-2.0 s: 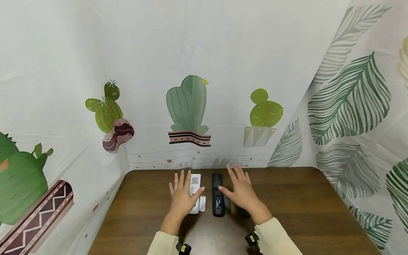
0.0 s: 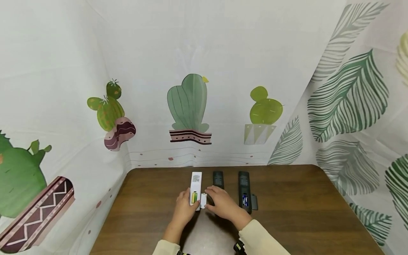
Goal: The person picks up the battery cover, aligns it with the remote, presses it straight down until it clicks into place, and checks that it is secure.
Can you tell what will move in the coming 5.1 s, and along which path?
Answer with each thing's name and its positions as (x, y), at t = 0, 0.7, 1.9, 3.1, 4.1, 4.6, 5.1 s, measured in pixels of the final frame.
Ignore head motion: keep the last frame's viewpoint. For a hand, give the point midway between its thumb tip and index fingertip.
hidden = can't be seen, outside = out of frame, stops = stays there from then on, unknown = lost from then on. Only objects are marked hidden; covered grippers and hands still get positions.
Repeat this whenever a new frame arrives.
white remote control: (196, 191) (195, 190) (196, 190) (197, 189) (198, 187) (200, 187) (204, 186)
white battery cover: (203, 200) (203, 200) (203, 200) (202, 200) (202, 197) (205, 195) (210, 193)

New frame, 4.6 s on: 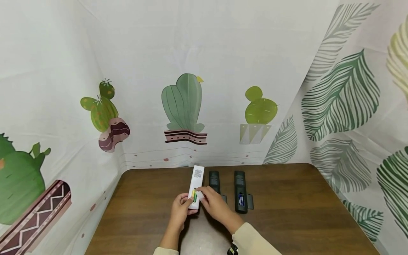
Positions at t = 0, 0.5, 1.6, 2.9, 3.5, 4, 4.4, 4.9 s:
white remote control: (196, 187) (200, 187) (209, 188) stops
white battery cover: (201, 196) (206, 194) (215, 192) (210, 196) stops
left hand: (192, 197) (198, 198) (208, 199) stops
right hand: (200, 195) (207, 194) (216, 190) (211, 194) (211, 195) (211, 195) (211, 195) (215, 192)

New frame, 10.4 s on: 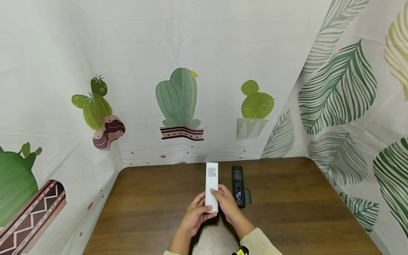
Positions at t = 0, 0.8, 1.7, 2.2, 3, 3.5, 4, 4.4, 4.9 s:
white remote control: (212, 187) (211, 188) (204, 186) (202, 185) (197, 185) (194, 186) (193, 187) (191, 187) (189, 188)
white battery cover: (212, 198) (210, 198) (205, 196) (202, 195) (197, 194) (194, 194) (193, 194) stops
left hand: (212, 201) (211, 201) (204, 198) (202, 196) (196, 196) (193, 195) (191, 197) stops
right hand: (213, 188) (213, 189) (212, 187) (210, 190) (204, 195) (201, 196) (199, 198) (197, 199) (196, 199)

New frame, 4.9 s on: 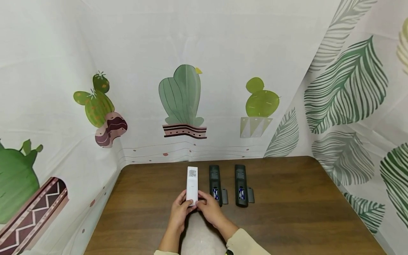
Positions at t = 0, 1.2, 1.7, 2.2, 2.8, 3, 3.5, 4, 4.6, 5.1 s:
left hand: (190, 196) (189, 198) (189, 199) (190, 199) (190, 200) (190, 200) (187, 198) (190, 196) (195, 195) (201, 196)
right hand: (198, 198) (198, 200) (197, 200) (196, 201) (198, 201) (198, 201) (196, 201) (200, 195) (207, 192) (214, 190)

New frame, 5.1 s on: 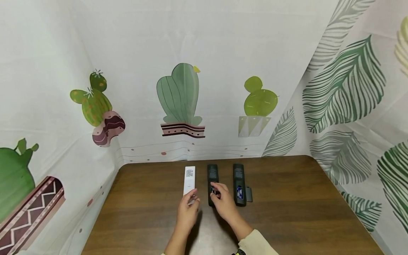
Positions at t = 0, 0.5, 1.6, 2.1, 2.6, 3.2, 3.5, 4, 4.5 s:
left hand: (199, 195) (203, 196) (208, 198) stops
right hand: (212, 189) (217, 190) (222, 192) (222, 192) (222, 192) (223, 191) (223, 191) (222, 195) (220, 194)

